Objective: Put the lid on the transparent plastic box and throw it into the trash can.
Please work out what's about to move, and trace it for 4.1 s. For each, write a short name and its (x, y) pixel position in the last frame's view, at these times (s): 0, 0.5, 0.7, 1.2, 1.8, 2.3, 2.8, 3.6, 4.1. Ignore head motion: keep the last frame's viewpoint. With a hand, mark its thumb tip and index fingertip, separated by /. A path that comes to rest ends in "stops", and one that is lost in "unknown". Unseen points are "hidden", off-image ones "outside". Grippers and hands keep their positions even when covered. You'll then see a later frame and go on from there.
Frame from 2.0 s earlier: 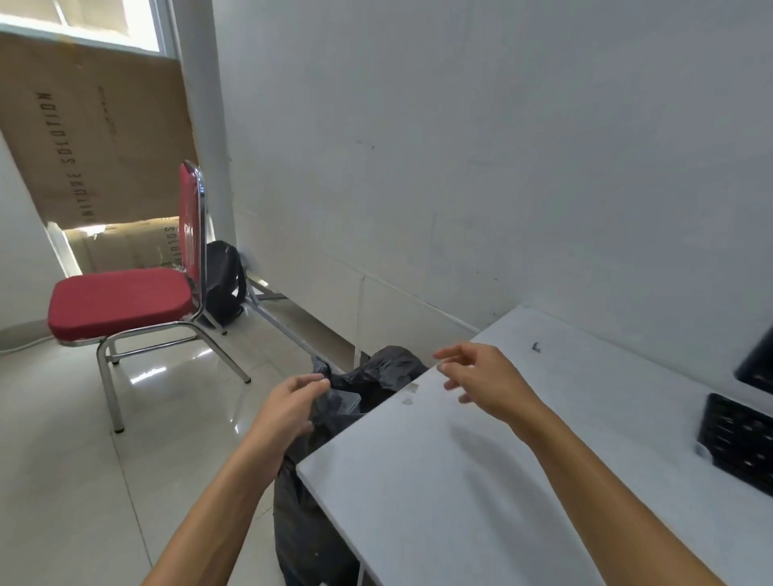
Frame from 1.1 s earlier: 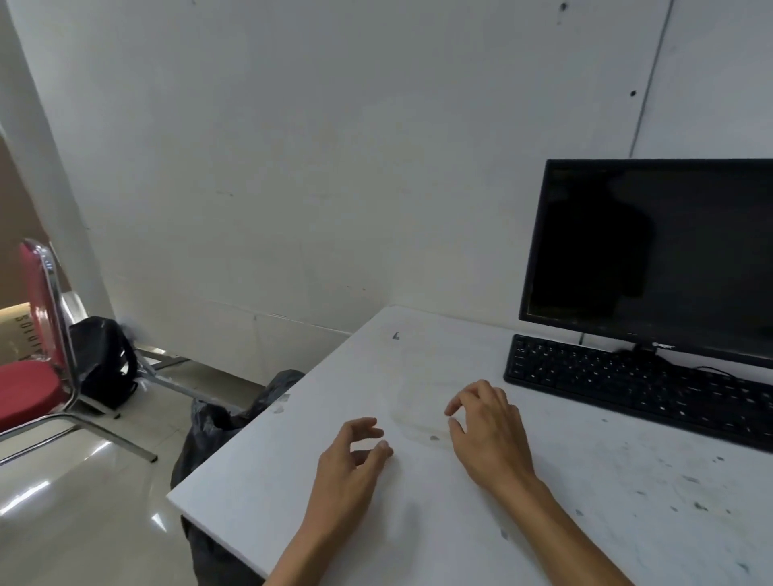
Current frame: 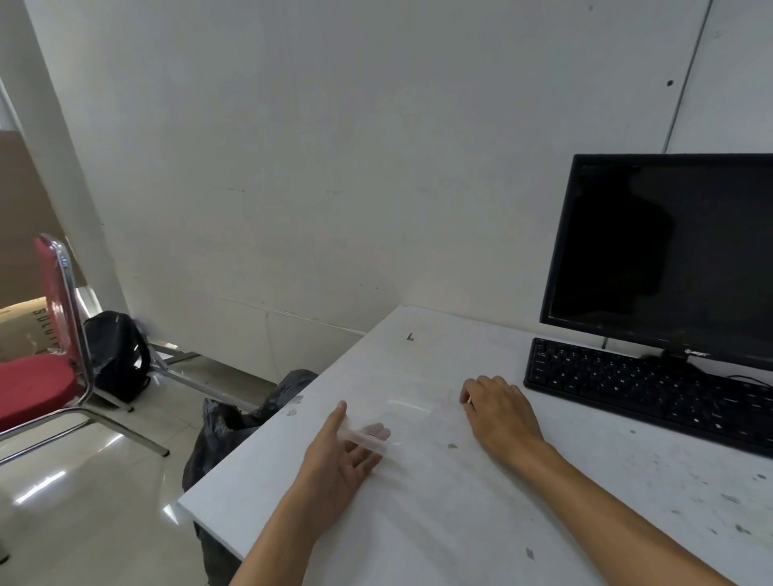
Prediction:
transparent plastic box: (399, 437) (403, 448) (404, 452) (400, 460) (411, 459) (400, 422) (361, 387) (278, 433) (264, 436)
transparent plastic lid: (432, 399) (413, 308) (403, 381) (397, 436) (406, 442) (398, 409) (358, 377) (277, 429) (262, 431)
black garbage bag: (223, 441) (223, 441) (223, 441) (223, 441) (223, 441) (223, 441) (223, 441) (235, 473) (233, 477)
left hand: (353, 406)/(369, 422) (351, 406)/(352, 400) (345, 406)/(354, 399) (344, 405)/(359, 398) (375, 431)/(360, 406) (387, 450)/(378, 407) (340, 423)/(337, 403) (217, 407)/(227, 405) (207, 401)/(218, 392)
right hand: (474, 397)/(464, 398) (478, 307)/(466, 290) (446, 375)/(432, 361) (428, 401)/(418, 379) (429, 407)/(429, 368) (421, 408)/(423, 380) (388, 384)/(378, 371) (288, 404)/(292, 413) (263, 412)/(251, 414)

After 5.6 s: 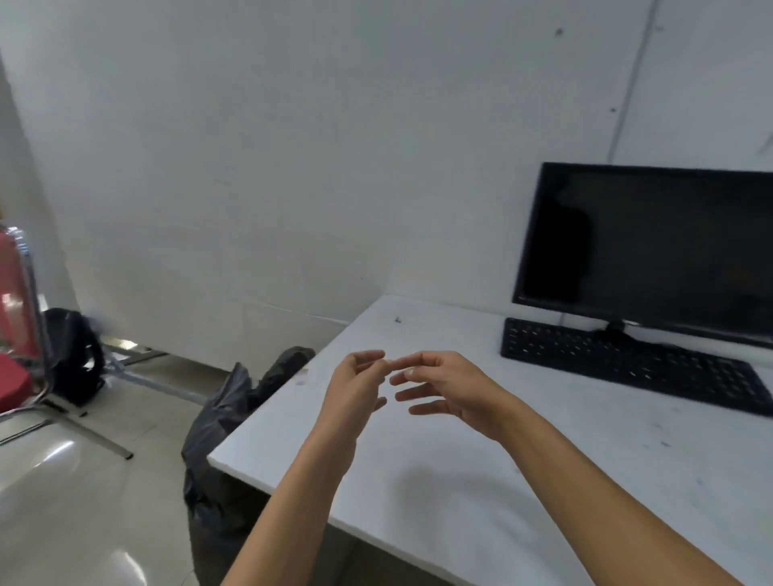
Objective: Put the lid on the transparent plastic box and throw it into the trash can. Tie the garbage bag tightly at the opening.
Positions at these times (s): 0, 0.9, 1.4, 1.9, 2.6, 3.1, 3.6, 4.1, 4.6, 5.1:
black garbage bag: (217, 435) (217, 435) (262, 430) (278, 417) (269, 428) (277, 449) (275, 425) (269, 417) (274, 420) (266, 454)
left hand: (390, 362)/(383, 354) (405, 349)/(408, 341) (266, 349)/(217, 354) (241, 308)/(251, 307) (273, 372)/(263, 357) (268, 392)/(269, 390) (207, 366)/(212, 386) (236, 342)/(245, 363) (253, 373)/(236, 361) (275, 382)/(277, 388)
right hand: (406, 373)/(391, 372) (451, 366)/(439, 364) (282, 343)/(278, 320) (309, 333)/(298, 328) (268, 352)/(266, 348) (281, 378)/(260, 372) (293, 335)/(275, 334) (251, 337)/(245, 334) (281, 350)/(273, 348) (274, 350)/(252, 310)

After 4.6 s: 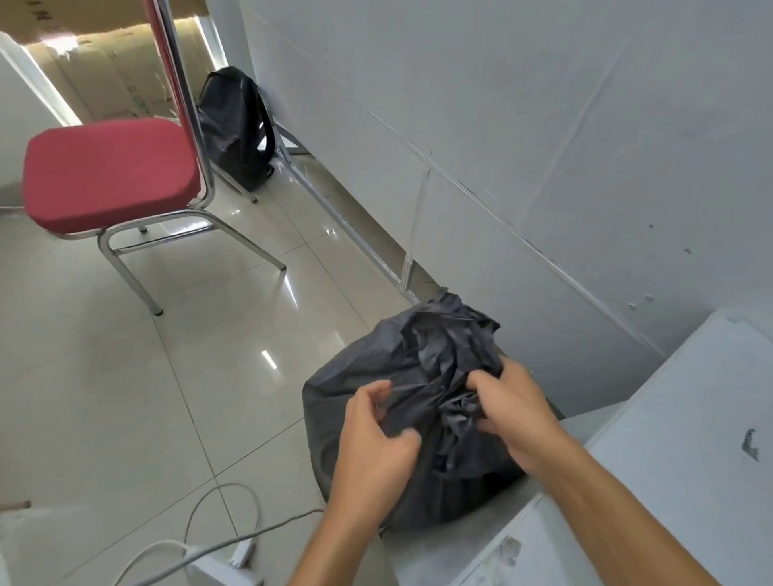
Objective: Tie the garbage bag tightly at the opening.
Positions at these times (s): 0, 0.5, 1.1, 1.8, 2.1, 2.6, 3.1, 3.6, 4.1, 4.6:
black garbage bag: (417, 417) (386, 435) (404, 425) (377, 425) (377, 434) (383, 424) (378, 427) (384, 434) (396, 470) hidden
left hand: (411, 427)/(392, 374) (439, 406)/(438, 411) (455, 446)/(417, 382) (429, 413)/(429, 427) (405, 453)/(391, 411) (436, 431)/(409, 430) (388, 426)/(390, 440) (412, 471)/(410, 424) (408, 430)/(410, 399) (579, 494)/(573, 428)
right hand: (470, 380)/(457, 364) (462, 423)/(451, 325) (466, 402)/(477, 410) (443, 425)/(407, 391) (411, 433)/(401, 399) (416, 412)/(427, 417) (407, 437)/(403, 406) (432, 446)/(427, 432) (461, 420)/(438, 408) (646, 544)/(611, 477)

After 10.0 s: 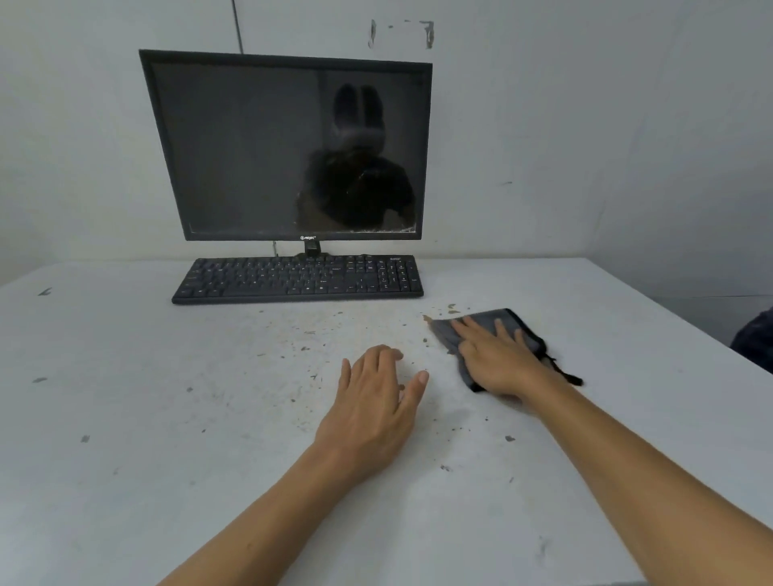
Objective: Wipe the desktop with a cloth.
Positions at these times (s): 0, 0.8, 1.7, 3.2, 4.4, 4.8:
gray cloth with black trim: (489, 342) (548, 334) (497, 309) (444, 350) (369, 331) (344, 411)
left hand: (423, 370)/(408, 355) (429, 379)/(401, 338) (390, 360)/(368, 332) (275, 354)/(281, 336) (269, 366)/(277, 344) (297, 366)/(305, 360)
right hand: (464, 340)/(454, 314) (533, 328)/(534, 308) (480, 303)/(475, 292) (443, 362)/(423, 337) (342, 335)/(343, 319) (363, 441)/(309, 412)

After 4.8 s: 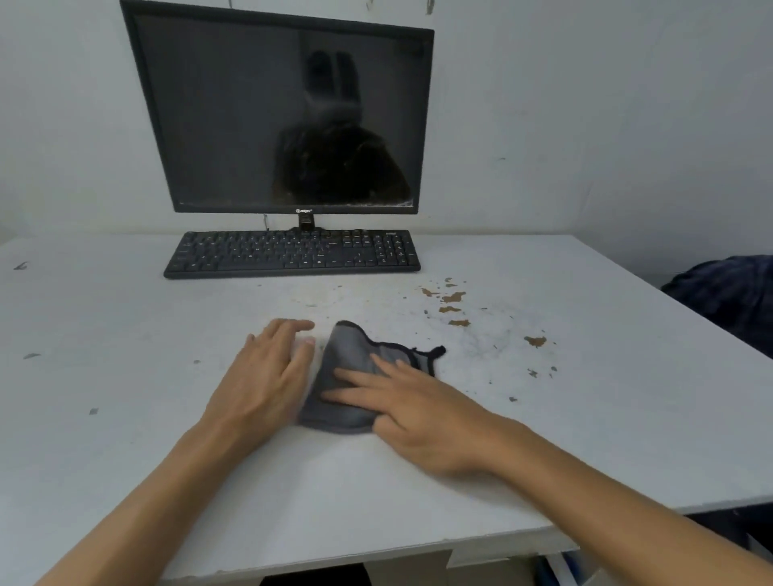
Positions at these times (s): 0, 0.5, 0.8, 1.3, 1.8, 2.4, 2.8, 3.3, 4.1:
gray cloth with black trim: (360, 377) (490, 293) (465, 335) (504, 280) (365, 371) (267, 303) (343, 340) (379, 391) (478, 284)
left hand: (308, 336)/(313, 331) (415, 340)/(400, 305) (396, 327)/(394, 297) (397, 326)/(393, 297) (288, 362)/(289, 321) (233, 355)/(222, 321) (243, 365)/(237, 326) (343, 372)/(313, 325) (454, 261)/(459, 274)
right hand: (377, 405)/(323, 380) (477, 296)/(470, 280) (476, 349)/(436, 329) (493, 281)/(481, 270) (372, 391)/(326, 366) (255, 310)/(238, 297) (359, 357)/(315, 337) (425, 358)/(431, 365) (508, 278)/(493, 277)

